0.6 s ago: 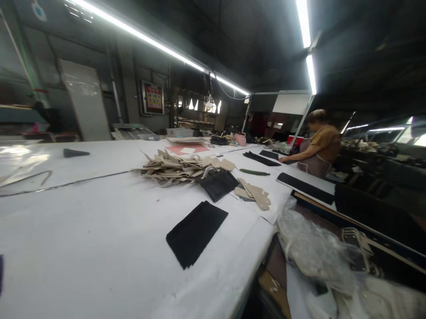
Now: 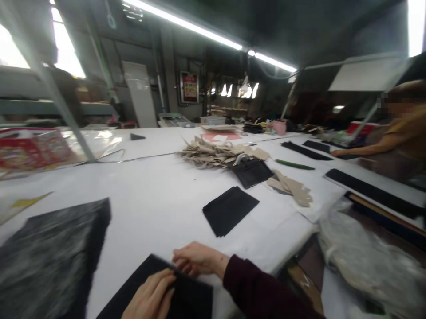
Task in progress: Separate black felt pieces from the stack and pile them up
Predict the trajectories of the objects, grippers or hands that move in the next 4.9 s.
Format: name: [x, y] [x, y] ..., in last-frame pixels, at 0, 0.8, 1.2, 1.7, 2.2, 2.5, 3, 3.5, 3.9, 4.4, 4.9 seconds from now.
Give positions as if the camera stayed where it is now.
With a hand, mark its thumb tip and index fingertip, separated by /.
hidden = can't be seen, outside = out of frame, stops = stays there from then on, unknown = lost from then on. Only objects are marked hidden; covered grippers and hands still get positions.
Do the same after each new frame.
black felt piece: [163, 297] outside [156, 316] [155, 311] [153, 306] [153, 305] [152, 305] [151, 306] [154, 310] [160, 315] outside
left hand: [169, 290]/[175, 277] [147, 286]/[152, 279] [144, 279]/[151, 265] [145, 277]/[154, 255] [145, 276]/[152, 256] [145, 276]/[151, 256] [146, 275]/[149, 256] [141, 271]/[140, 253] [141, 278]/[151, 257] [143, 279]/[153, 259] [146, 286]/[156, 261]
right hand: [172, 253]/[176, 265] [165, 266]/[160, 262] [164, 268]/[156, 263] [165, 270]/[156, 263] [164, 270]/[153, 264] [163, 271]/[154, 263] [163, 270]/[153, 263] [163, 271]/[153, 264] [164, 272]/[154, 264] [165, 273]/[158, 267] [173, 276]/[164, 270]

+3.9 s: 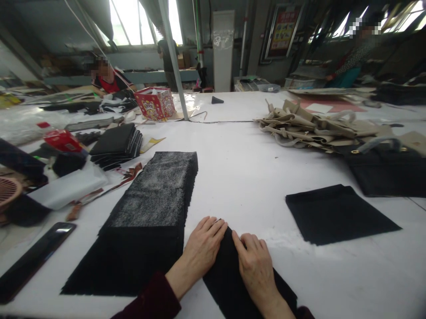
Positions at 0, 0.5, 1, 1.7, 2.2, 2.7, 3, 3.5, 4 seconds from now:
black felt piece: [233, 276] [237, 284] [242, 293] [241, 287] [242, 287] [243, 288] [245, 288] [244, 288] [250, 292]
left hand: [221, 237]/[230, 224] [222, 239]/[231, 226] [224, 246]/[234, 229] [225, 244]/[240, 231] [230, 248]/[246, 238] [236, 254]/[254, 247] [237, 257]/[258, 251] [242, 262]/[265, 257] [247, 270]/[274, 267]
right hand: [242, 246]/[233, 232] [244, 248]/[236, 237] [252, 257]/[242, 243] [255, 257]/[245, 244] [264, 269]/[253, 253] [277, 280]/[264, 262] [282, 285]/[268, 266] [288, 290]/[275, 272] [291, 295]/[282, 278]

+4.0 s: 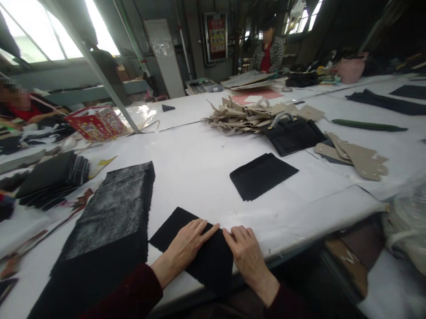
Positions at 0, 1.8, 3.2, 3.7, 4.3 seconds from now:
black felt piece: [201, 250] hidden [254, 221] [258, 181] [262, 177]

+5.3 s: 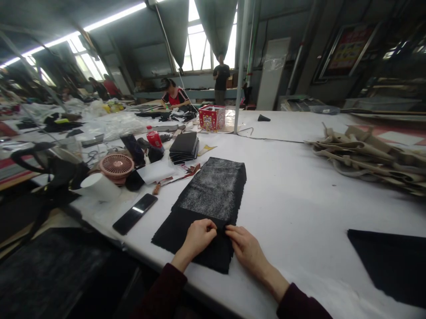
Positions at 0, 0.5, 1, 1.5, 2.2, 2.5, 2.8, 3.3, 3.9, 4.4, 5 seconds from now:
black felt piece: [194, 241] [223, 258] [257, 279] [301, 305] [286, 293] [284, 288] [283, 285] [283, 284] [280, 280] [284, 292] [289, 301]
right hand: [234, 239]/[223, 234] [235, 240]/[222, 234] [265, 234]/[253, 239] [293, 254]/[287, 251] [287, 252]/[281, 241] [286, 253]/[280, 239] [285, 252]/[279, 239] [286, 252]/[279, 240] [286, 252]/[279, 240] [289, 255]/[280, 242] [302, 273]/[292, 257]

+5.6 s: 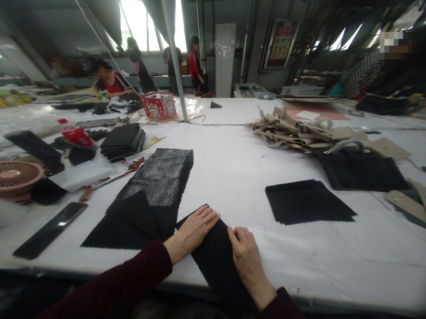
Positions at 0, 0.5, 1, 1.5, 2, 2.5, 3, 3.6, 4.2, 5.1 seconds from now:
black felt piece: [220, 259] [227, 260] [246, 266] [249, 266] [258, 268] [263, 268] [270, 269] [261, 268] [250, 258] [319, 199]
left hand: [210, 227]/[222, 217] [213, 230]/[228, 222] [217, 234]/[235, 229] [222, 239]/[239, 235] [226, 244]/[246, 242] [228, 248]/[253, 247] [227, 249]/[257, 251] [220, 245]/[244, 241] [217, 220]/[217, 218] [289, 188]/[289, 186]
right hand: [233, 238]/[227, 228] [241, 246]/[234, 234] [247, 254]/[241, 241] [251, 259]/[246, 245] [256, 264]/[252, 250] [260, 268]/[254, 256] [268, 276]/[261, 266] [257, 272]/[253, 251] [254, 262]/[250, 252] [326, 186]/[316, 183]

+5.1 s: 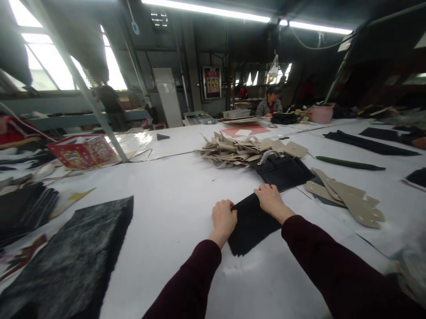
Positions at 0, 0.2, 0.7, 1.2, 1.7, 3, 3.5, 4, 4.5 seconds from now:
black felt piece: [254, 222] [254, 221] [222, 236] stops
left hand: [235, 211]/[235, 209] [216, 227]/[215, 219] outside outside outside outside [134, 305]/[148, 291] [142, 290]/[153, 269] [141, 289]/[154, 268]
right hand: [263, 198]/[256, 197] [251, 210]/[245, 202] [171, 302]/[162, 297] outside outside [100, 304]/[99, 316] [161, 284]/[161, 285] [161, 284]/[155, 274] [161, 286]/[154, 274]

